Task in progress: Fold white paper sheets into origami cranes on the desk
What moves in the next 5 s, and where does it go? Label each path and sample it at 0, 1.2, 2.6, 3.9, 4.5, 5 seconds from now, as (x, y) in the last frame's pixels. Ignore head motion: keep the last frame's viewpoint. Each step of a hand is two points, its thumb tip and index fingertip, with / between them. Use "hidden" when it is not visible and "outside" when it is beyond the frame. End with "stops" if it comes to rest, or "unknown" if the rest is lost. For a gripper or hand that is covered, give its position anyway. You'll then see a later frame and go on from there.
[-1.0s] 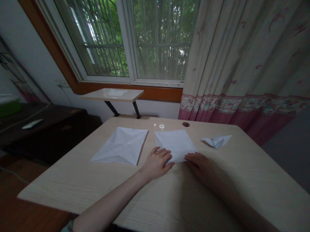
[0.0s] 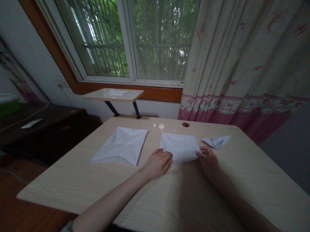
white square paper sheet: (180, 147) (177, 153) stops
left hand: (171, 161)/(172, 162) (173, 170)/(175, 171) (175, 174)/(180, 163) (175, 174)/(179, 163) (175, 173)/(179, 163) (171, 168)/(180, 163)
right hand: (197, 151)/(199, 149) (190, 160)/(187, 156) (191, 162)/(183, 161) (190, 160)/(190, 163) (189, 162)/(189, 165) (187, 166)/(187, 169)

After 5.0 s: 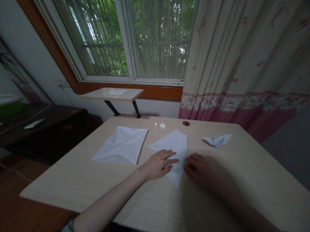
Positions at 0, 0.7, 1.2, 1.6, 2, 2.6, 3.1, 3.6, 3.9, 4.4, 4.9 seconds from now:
left hand: (171, 167)/(180, 162) (172, 167)/(179, 162) (172, 167)/(179, 162) (172, 167)/(179, 162) (172, 167)/(179, 162) (171, 167)/(179, 162) (171, 167)/(179, 163) (173, 166)/(180, 160) (172, 166)/(180, 163) (174, 169)/(177, 167) (175, 167)/(174, 164)
right hand: (188, 165)/(187, 168) (185, 174)/(186, 178) unknown

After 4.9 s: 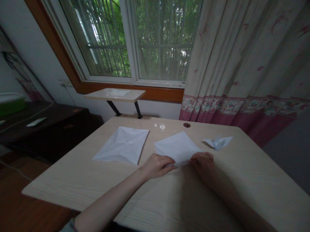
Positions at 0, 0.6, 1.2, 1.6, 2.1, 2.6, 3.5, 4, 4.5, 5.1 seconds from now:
left hand: (175, 168)/(174, 165) (170, 156)/(172, 147) (174, 167)/(181, 161) (174, 167)/(182, 160) (170, 161)/(178, 156) (170, 160)/(176, 155) (167, 162)/(174, 160) (169, 162)/(173, 160) (172, 158)/(171, 157) (172, 159)/(170, 158)
right hand: (193, 158)/(192, 163) (191, 159)/(189, 159) (191, 161)/(188, 158) (190, 162)/(185, 154) (190, 164)/(184, 159) (189, 166)/(183, 167) (188, 167)/(180, 162) stops

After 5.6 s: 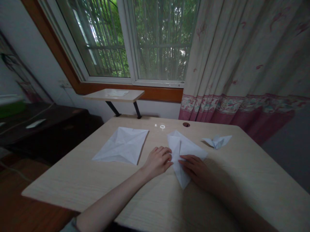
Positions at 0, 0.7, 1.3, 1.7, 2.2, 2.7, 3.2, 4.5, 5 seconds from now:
left hand: (173, 163)/(170, 161) (176, 174)/(168, 170) (179, 187)/(168, 179) (181, 191)/(168, 180) (182, 193)/(169, 180) (173, 165)/(176, 165) (172, 164)/(177, 164) (171, 157)/(172, 155) (172, 160)/(171, 150)
right hand: (186, 167)/(178, 162) (186, 167)/(179, 163) (186, 168)/(179, 163) (186, 168)/(179, 163) (187, 167)/(178, 163) (186, 167)/(178, 163) (188, 165)/(180, 160) (189, 166)/(181, 161) (195, 157)/(191, 151)

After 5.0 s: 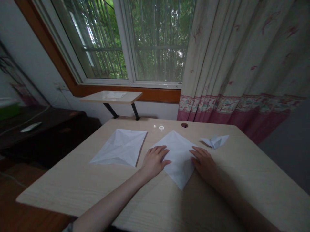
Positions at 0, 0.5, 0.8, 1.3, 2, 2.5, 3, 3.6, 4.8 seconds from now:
white square paper sheet: (178, 154) (175, 153) (175, 153) (176, 153) (175, 154) (175, 156) (173, 160) (170, 167) (175, 166)
left hand: (170, 161)/(169, 151) (164, 155)/(169, 152) (164, 155)/(169, 151) (169, 159)/(169, 151) (175, 172)/(172, 153) (175, 170)/(171, 150) (167, 153)/(166, 144) (159, 150)/(164, 144) (173, 165)/(176, 155)
right hand: (194, 157)/(190, 152) (194, 155)/(196, 146) (193, 155)/(196, 146) (194, 154)/(197, 145) (195, 155)/(196, 145) (194, 159)/(192, 150) (191, 165)/(188, 154) (186, 182)/(176, 164) (184, 170)/(177, 161)

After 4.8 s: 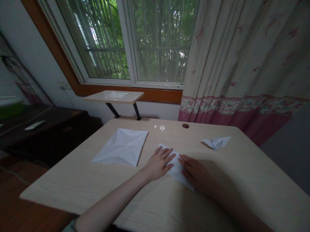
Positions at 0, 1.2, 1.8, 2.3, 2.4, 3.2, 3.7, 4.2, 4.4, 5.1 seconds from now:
white square paper sheet: (176, 166) (175, 165) (175, 164) (178, 162) (179, 162) (180, 170) (179, 167) (181, 165) (181, 164) (179, 160)
left hand: (173, 165)/(177, 156) (173, 163)/(172, 150) (168, 154)/(169, 151) (166, 152)/(169, 146) (166, 152)/(169, 146) (157, 152)/(161, 148) (160, 149)/(163, 145) (169, 159)/(174, 151) (173, 168)/(178, 157) (174, 169)/(174, 154)
right hand: (185, 170)/(177, 161) (180, 191)/(176, 162) (184, 181)/(179, 163) (189, 170)/(182, 167) (191, 168)/(183, 164) (199, 165)/(196, 158) (199, 157)/(194, 149) (194, 157)/(190, 148) (195, 158)/(191, 149) (196, 156)/(195, 154)

